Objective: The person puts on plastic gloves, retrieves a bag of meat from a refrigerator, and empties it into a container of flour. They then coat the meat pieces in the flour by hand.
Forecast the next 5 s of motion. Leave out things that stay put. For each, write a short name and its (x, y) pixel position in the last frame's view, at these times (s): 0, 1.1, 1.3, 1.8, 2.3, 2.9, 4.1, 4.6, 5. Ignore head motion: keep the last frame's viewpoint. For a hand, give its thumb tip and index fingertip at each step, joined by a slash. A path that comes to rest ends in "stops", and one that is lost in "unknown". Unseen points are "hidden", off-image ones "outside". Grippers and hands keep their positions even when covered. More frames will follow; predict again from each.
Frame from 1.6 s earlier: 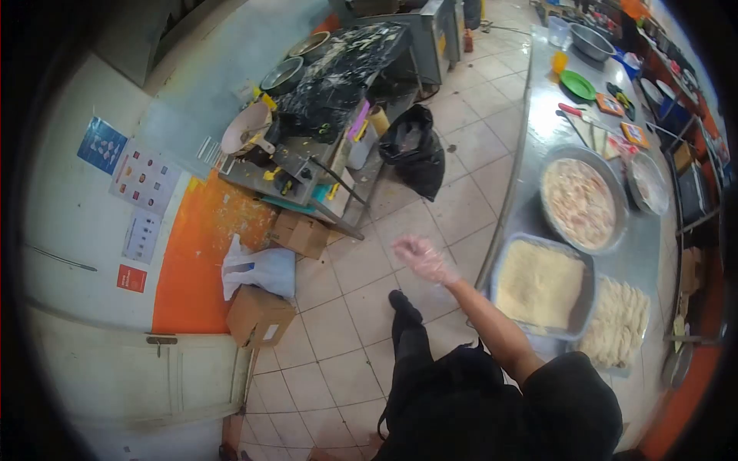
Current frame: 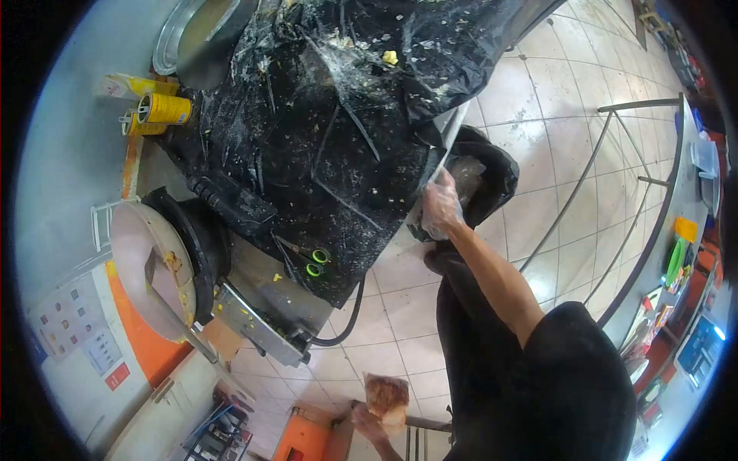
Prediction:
large rectangular flour tub: (450, 133) (491, 173) (508, 176) (536, 180) (489, 135) (385, 18) (376, 16) stops
plastic bag of orange marinated meat: (387, 401) (481, 252) (573, 256) (637, 261) hidden outside outside outside outside
clear plastic flour bag: hidden (549, 169) (549, 169) (549, 169) (549, 169) (549, 169) (549, 169) outside hidden
left hand: (363, 407)/(367, 405) (452, 223)/(446, 228) (524, 237)/(523, 242) (583, 273)/(590, 296) (659, 322)/(669, 322) (446, 24)/(463, 36) (245, 71)/(235, 124) (545, 21)/(519, 26) outside
right hand: (417, 181)/(417, 165) (591, 205)/(583, 188) (623, 166)/(611, 150) (645, 119)/(636, 114) (629, 29)/(606, 13) outside outside outside unknown

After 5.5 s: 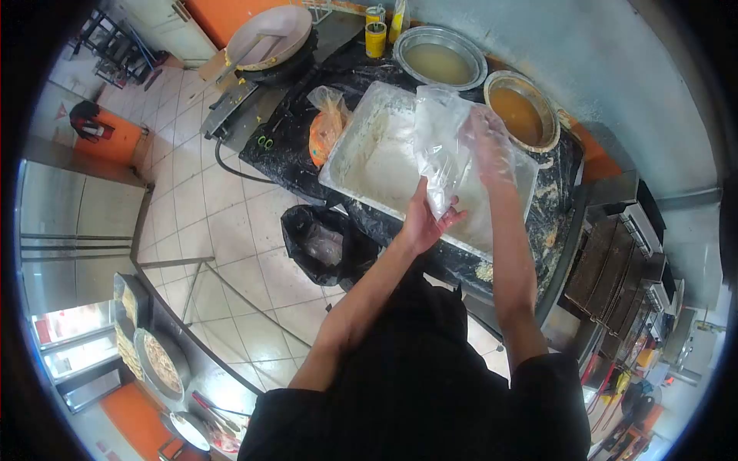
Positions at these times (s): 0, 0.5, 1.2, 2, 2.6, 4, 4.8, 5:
clear plastic flour bag: (442, 150) (417, 159) (392, 150) (389, 154) (401, 156) (419, 147) (425, 159) (421, 153)
left hand: (420, 172)/(451, 178) (401, 156)/(397, 162) (372, 142)/(383, 129) (375, 137)/(375, 122) (381, 126)/(383, 116) (379, 133)/(383, 125) (381, 145)/(372, 128) (321, 215)/(311, 202)
right hand: (470, 111)/(467, 109) (452, 140)/(459, 126) (421, 141)/(411, 127) (431, 148)/(434, 139) (430, 130)/(432, 136) (465, 127)/(469, 124) (482, 150)/(479, 147) (488, 151)/(484, 148)

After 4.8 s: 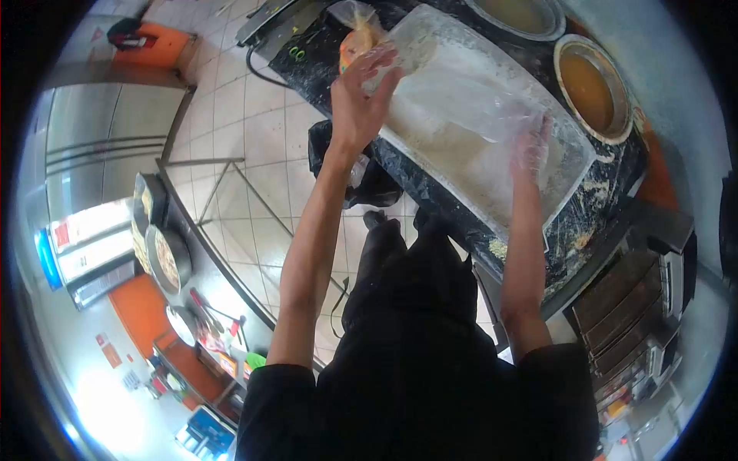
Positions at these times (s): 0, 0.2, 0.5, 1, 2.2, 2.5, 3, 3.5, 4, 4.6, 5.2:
clear plastic flour bag: (467, 101) (461, 94) (366, 109) (313, 158) (325, 186) (321, 194) (297, 224) (297, 227) (288, 239) (291, 236) (292, 234)
left hand: (394, 69)/(388, 48) (308, 140)/(306, 123) (241, 269)/(264, 241) (349, 355)/(355, 357) (324, 407)/(327, 400) (255, 399)/(256, 395) (257, 374)/(257, 373) (255, 377)/(254, 376) (253, 375)/(253, 376) (247, 384)/(248, 384) (244, 390)/(254, 389)
right hand: (534, 111)/(532, 106) (540, 115)/(537, 110) (449, 107)/(461, 94) (334, 143)/(341, 134) (344, 192)/(349, 193) (326, 198)/(330, 201) (313, 243)/(313, 237) (313, 246)/(313, 240) (304, 259)/(307, 253) (309, 258)/(313, 251) (312, 257)/(316, 251)

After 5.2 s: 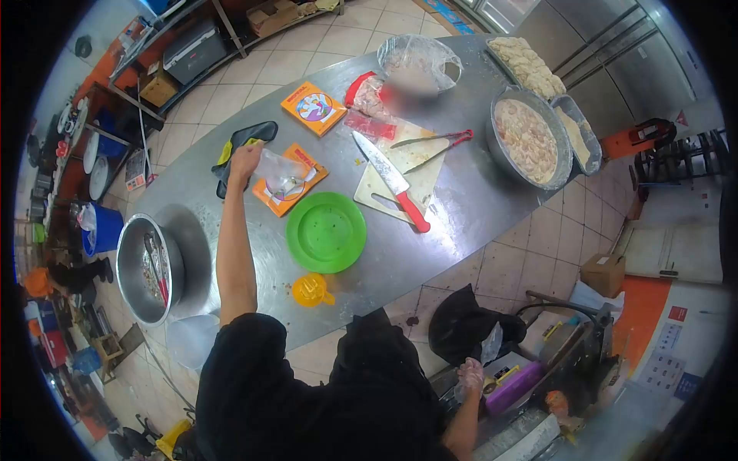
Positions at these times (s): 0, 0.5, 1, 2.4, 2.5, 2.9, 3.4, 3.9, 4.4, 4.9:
clear plastic flour bag: (491, 343) (485, 364) (541, 387) hidden hidden hidden hidden hidden hidden hidden
clear disposable plastic glove: (278, 169) (432, 216) (515, 377) (530, 448) (529, 441) (541, 434) (563, 446) (573, 453) (556, 434) (569, 422)
left hand: (261, 136)/(258, 155) (440, 181)/(438, 191) (521, 375)/(534, 361) (535, 435)/(534, 429) (539, 431)/(538, 425) (536, 437)/(540, 428) (565, 440)/(574, 434) (574, 438)/(582, 440) (552, 417)/(548, 418) (575, 405)/(559, 422)
right hand: (467, 357)/(467, 355) (506, 322)/(514, 311) (527, 388)/(525, 385) outside outside (534, 439)/(537, 441) (548, 458)/(550, 460) outside (550, 437)/(557, 438) (551, 427)/(554, 434)

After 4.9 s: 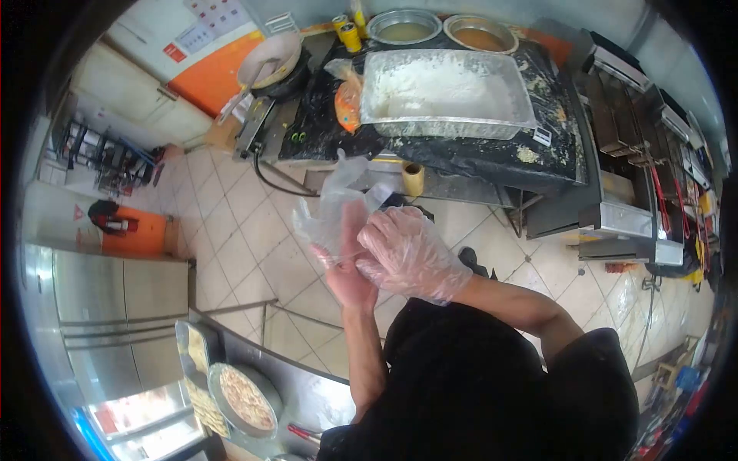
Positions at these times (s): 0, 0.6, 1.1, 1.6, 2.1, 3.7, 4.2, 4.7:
clear disposable plastic glove: (337, 207) (358, 184) (355, 177) (362, 171) (370, 172) hidden hidden hidden
left hand: (314, 241)/(354, 203) (328, 208)/(359, 177) (335, 186)/(355, 157) (332, 182)/(358, 148) (349, 163)/(369, 150) (288, 138)/(345, 84) (410, 108)/(444, 92) (504, 181)/(493, 169)
right hand: (371, 253)/(373, 236) (382, 228)/(386, 218) (389, 206)/(394, 193) (399, 206)/(405, 195) (376, 181)/(407, 138) (401, 195)/(419, 178) (436, 212)/(433, 184) (700, 220)/(705, 220)

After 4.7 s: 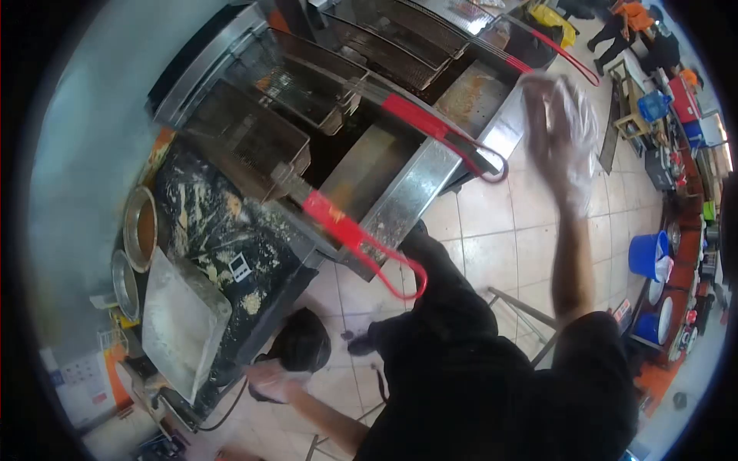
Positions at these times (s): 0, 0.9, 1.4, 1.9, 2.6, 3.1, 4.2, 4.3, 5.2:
plastic bag of orange marinated meat: (163, 386) (163, 386) (163, 386) (163, 386) (163, 386) (163, 386) (173, 390) (176, 386) (180, 452)
wire fryer basket with red handle: (302, 81) (293, 76) (307, 94) (314, 96) (285, 57) (266, 100) hidden hidden hidden
left hand: (258, 366)/(248, 358) (373, 340)/(374, 339) (405, 350)/(401, 348) (417, 351)/(409, 346) (397, 350)/(399, 349) (321, 392)/(326, 386) (363, 432)/(368, 426) (370, 425)/(375, 419) (172, 456)/(171, 453)
right hand: (510, 114)/(521, 95) (390, 101)/(393, 116) (370, 132)/(384, 138) (375, 132)/(389, 138) (374, 80)/(384, 92) (411, 107)/(397, 90) (163, 383)/(153, 378) (167, 387)/(162, 380) outside/(159, 456)

